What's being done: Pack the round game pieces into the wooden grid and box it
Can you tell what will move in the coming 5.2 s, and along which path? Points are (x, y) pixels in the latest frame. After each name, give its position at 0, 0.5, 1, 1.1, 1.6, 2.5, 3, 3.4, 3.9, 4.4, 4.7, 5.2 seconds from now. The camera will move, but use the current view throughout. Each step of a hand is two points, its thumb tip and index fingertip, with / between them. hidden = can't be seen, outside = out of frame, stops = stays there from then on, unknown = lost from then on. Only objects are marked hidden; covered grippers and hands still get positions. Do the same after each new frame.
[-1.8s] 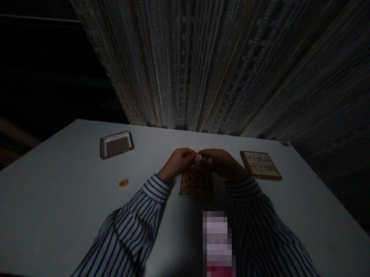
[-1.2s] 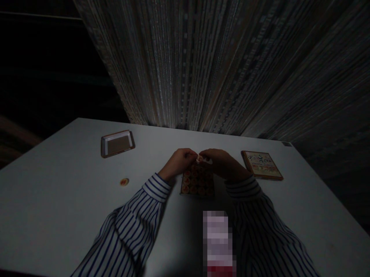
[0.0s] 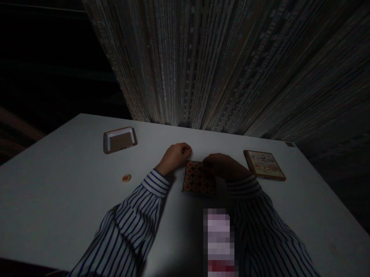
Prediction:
left hand: (190, 151)/(192, 151) (191, 150)/(191, 151) (190, 150)/(191, 151) (190, 150)/(191, 151) (190, 150)/(191, 151) (188, 153)/(188, 153) (182, 186)/(184, 180) (184, 189)/(188, 186) (184, 192)/(188, 187) (183, 191)/(187, 186) (182, 192)/(186, 187) (172, 194)/(174, 193)
right hand: (206, 167)/(204, 167) (207, 168)/(204, 166) (207, 167)/(204, 167) (207, 167)/(204, 167) (207, 168)/(203, 167) (214, 161)/(210, 157) (216, 184)/(210, 175) (215, 185)/(207, 178) (215, 186)/(207, 177) (214, 186)/(206, 176) (213, 186)/(206, 176) (218, 177)/(214, 176)

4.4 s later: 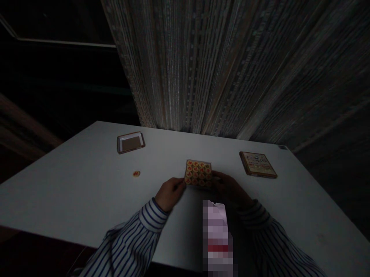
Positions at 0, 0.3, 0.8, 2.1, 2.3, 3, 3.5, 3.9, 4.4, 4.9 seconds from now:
round wooden game piece: (136, 173) (136, 173) (136, 173) (136, 173) (136, 173) (137, 174) (135, 172) (135, 170) (143, 169) (167, 169)
left hand: (185, 183)/(188, 181) (185, 184)/(188, 181) (176, 185)/(177, 185) (126, 182)/(126, 176) (130, 181)/(130, 174) (135, 177)/(136, 173) (135, 175)/(136, 170) (134, 173)/(136, 168) (142, 172)/(145, 167) (166, 173)/(168, 167)
right hand: (212, 180)/(205, 172) (211, 180)/(205, 172) (214, 171)/(212, 171) (152, 168)/(150, 167) (148, 172)/(147, 173) (137, 176)/(140, 175) (135, 173)/(138, 172) (136, 171)/(137, 170) (144, 172)/(144, 168) (169, 174)/(168, 169)

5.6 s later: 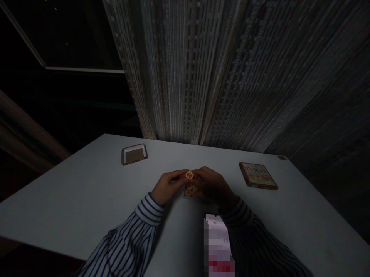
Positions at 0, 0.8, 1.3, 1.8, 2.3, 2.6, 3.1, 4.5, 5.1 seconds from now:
round wooden game piece: (190, 175) (199, 167) (206, 164) (209, 160) (206, 160) (205, 158) (204, 162) (211, 176) (209, 175)
left hand: (189, 180)/(190, 172) (199, 166)/(198, 162) (206, 161)/(206, 162) (207, 162)/(211, 159) (206, 160)/(205, 159) (205, 158)/(204, 158) (205, 162)/(203, 160) (209, 228)/(213, 196) (187, 177)/(187, 178)
right hand: (190, 179)/(190, 176) (201, 171)/(198, 166) (203, 168)/(205, 164) (208, 161)/(211, 163) (209, 161)/(207, 162) (206, 163)/(202, 158) (206, 167)/(202, 162) (215, 179)/(213, 177) (213, 179)/(210, 176)

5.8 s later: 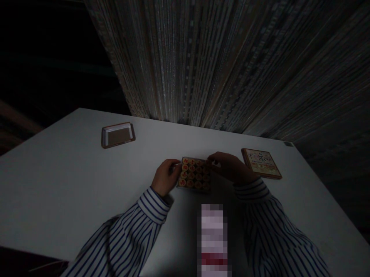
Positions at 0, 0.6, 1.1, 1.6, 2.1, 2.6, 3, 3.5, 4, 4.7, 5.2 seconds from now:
left hand: (180, 165)/(180, 163) (180, 166)/(180, 163) (180, 166)/(180, 164) (179, 166)/(181, 165) (180, 166)/(180, 165) (180, 167)/(181, 166) (180, 167)/(181, 166) (180, 167)/(181, 166) (180, 167)/(181, 166) (181, 185)/(179, 171) (181, 188)/(183, 174)
right hand: (210, 165)/(208, 163) (209, 166)/(208, 164) (209, 166)/(207, 165) (209, 166)/(207, 165) (210, 166)/(207, 165) (209, 166)/(207, 164) (210, 166)/(207, 164) (210, 166)/(207, 164) (210, 166)/(206, 164) (218, 183)/(215, 168) (213, 191)/(204, 179)

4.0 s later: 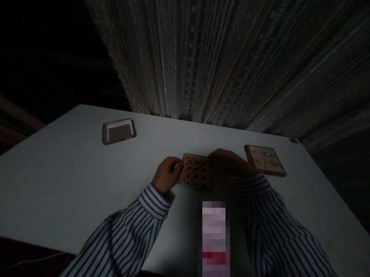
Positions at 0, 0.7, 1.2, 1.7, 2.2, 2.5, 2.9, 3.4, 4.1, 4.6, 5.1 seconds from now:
left hand: (181, 164)/(182, 163) (183, 181)/(181, 167) (182, 184)/(184, 170) (183, 183)/(186, 169) stops
right hand: (212, 162)/(208, 160) (220, 180)/(217, 165) (214, 187)/(206, 176) (213, 185)/(205, 177) (214, 185)/(206, 176) (212, 184)/(205, 176) (216, 181)/(213, 171) (210, 160)/(208, 157) (204, 159)/(201, 155) (210, 159)/(206, 155) (211, 159)/(208, 156)

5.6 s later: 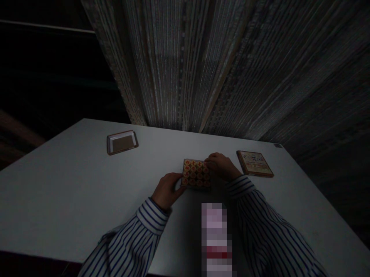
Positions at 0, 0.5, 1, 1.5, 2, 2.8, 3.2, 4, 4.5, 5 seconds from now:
right hand: (207, 164)/(205, 162) (213, 176)/(210, 173) (213, 188)/(209, 183) (209, 188)/(207, 183) (208, 187)/(206, 183) (200, 186)/(198, 179) (199, 186)/(197, 179) (192, 186)/(191, 179) (188, 179)/(190, 175) (186, 177)/(187, 173)

